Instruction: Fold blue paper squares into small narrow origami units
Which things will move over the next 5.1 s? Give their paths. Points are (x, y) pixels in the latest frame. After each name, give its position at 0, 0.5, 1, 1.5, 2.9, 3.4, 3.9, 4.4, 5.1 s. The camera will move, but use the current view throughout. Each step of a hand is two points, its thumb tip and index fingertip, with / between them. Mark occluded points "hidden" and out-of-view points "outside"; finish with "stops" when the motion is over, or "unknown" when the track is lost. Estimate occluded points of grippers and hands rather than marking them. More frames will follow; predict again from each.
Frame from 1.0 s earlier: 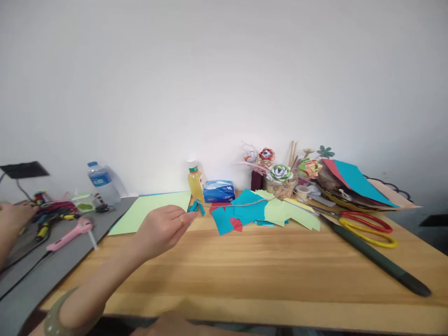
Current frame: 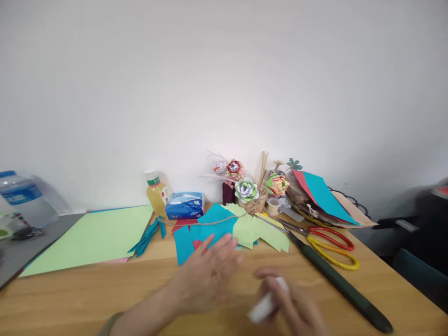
white tissue: (267, 302) (281, 225) stops
small blue paper rectangle: (183, 245) (186, 243) (183, 254) (215, 289) (228, 265) (228, 259) (231, 263) stops
left hand: (231, 284)/(240, 258) (191, 256)/(186, 235) (190, 279)/(183, 267) (210, 325)/(217, 309) (218, 275)/(216, 278) (214, 267)/(215, 270) (217, 275)/(219, 271) (212, 267)/(214, 270) (207, 262)/(211, 269)
right hand: (271, 276)/(256, 278) (264, 233)/(259, 218) (231, 269)/(218, 260) (221, 265)/(204, 257) (240, 267)/(236, 272) (243, 260)/(246, 268) stops

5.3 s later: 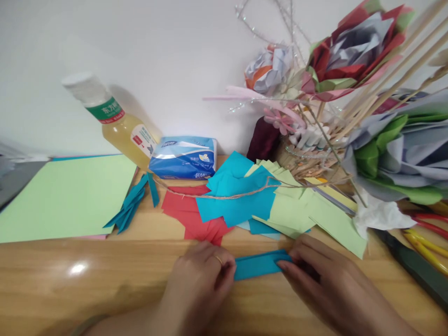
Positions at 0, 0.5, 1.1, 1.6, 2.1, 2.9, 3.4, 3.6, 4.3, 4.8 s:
left hand: (224, 260)/(230, 270) (224, 261)/(227, 265) (229, 269)/(238, 274) (229, 266)/(238, 272) (227, 267)/(238, 273) (228, 270)/(237, 272) (229, 270)/(237, 273) (229, 267)/(238, 273) (230, 269)/(239, 273) (244, 277)/(259, 272)
right hand: (284, 261)/(295, 274) (283, 259)/(294, 273) (283, 258)/(295, 270) (280, 258)/(295, 271) (280, 260)/(296, 269) (290, 257)/(295, 268) stops

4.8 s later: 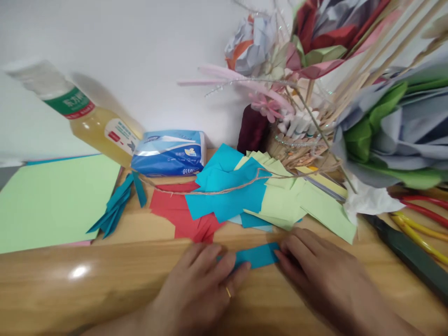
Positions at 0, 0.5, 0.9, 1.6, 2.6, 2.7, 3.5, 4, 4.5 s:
small blue paper rectangle: (252, 257) (252, 257) (248, 262) (267, 259) (252, 267) (255, 271) (265, 284) (267, 283) (263, 267)
left hand: (237, 272)/(251, 265) (231, 287)/(245, 265) (211, 295)/(222, 276) (252, 288)/(265, 263) (218, 269)/(228, 271) (240, 266)/(247, 256) (266, 301)/(256, 289) (251, 310)/(246, 294) (232, 312)/(234, 297)
right hand: (281, 246)/(287, 258) (288, 302)/(259, 269) (301, 299)/(271, 263) (309, 296)/(275, 261) (351, 283)/(309, 253) (346, 284)/(312, 254) (308, 326)/(270, 299) (277, 306)/(267, 302) (265, 305)/(261, 306)

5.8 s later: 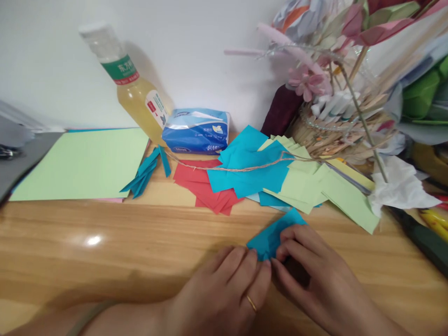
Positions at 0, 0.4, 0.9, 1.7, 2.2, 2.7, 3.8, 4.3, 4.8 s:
small blue paper rectangle: (275, 235) (275, 234) (275, 235) (284, 239) (263, 234) (281, 269) (272, 274) stops
left hand: (257, 294)/(267, 265) (258, 286)/(264, 262) (257, 286)/(264, 262) (253, 277)/(262, 259) (244, 252)/(251, 237) (235, 247)/(254, 242) (243, 254)/(253, 243) stops
right hand: (279, 254)/(281, 267) (279, 255)/(281, 268) (281, 254)/(281, 267) (313, 294)/(274, 268) (272, 280)/(246, 252) (267, 227)/(261, 226) (269, 239)/(257, 229) (270, 238)/(259, 227) (284, 255)/(263, 238)

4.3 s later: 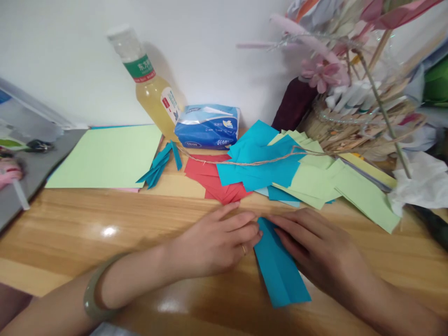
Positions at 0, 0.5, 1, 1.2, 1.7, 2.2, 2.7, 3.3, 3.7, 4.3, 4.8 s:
small blue paper rectangle: (279, 265) (279, 265) (279, 266) (278, 265) (279, 266) (278, 266) (277, 266) (277, 265) (275, 267) (268, 235) (262, 230)
left hand: (253, 245)/(261, 236) (253, 243)/(260, 236) (253, 244)/(260, 236) (254, 243)/(261, 237) (253, 243)/(261, 236) (254, 243)/(265, 234) (251, 243)/(263, 235) (249, 247)/(264, 235) (243, 238)/(269, 234) (246, 275)/(253, 259) (244, 286)/(249, 266)
right hand: (279, 231)/(268, 220) (293, 246)/(272, 230) (294, 246)/(271, 231) (292, 245)/(270, 231) (293, 246)/(270, 235) (289, 242)/(268, 232) (281, 233)/(262, 222) (304, 251)/(275, 234) (307, 299)/(284, 293) (280, 262)/(270, 264) (268, 250)/(270, 258)

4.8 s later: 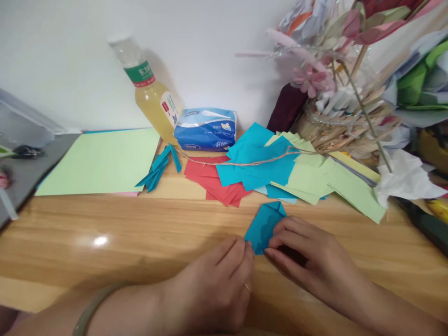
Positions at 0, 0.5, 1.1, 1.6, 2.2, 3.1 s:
small blue paper rectangle: (264, 227) (263, 224) (263, 225) (266, 224) (277, 264) (275, 269)
left hand: (250, 282)/(253, 263) (248, 268)/(259, 252) (254, 266)/(261, 254) (250, 259)/(253, 251) (245, 248)/(244, 245) (259, 242)/(252, 242)
right hand: (270, 246)/(272, 254) (269, 245)/(276, 253) (269, 243)/(278, 251) (292, 262)/(271, 256) (284, 244)/(272, 231) (286, 252)/(266, 237)

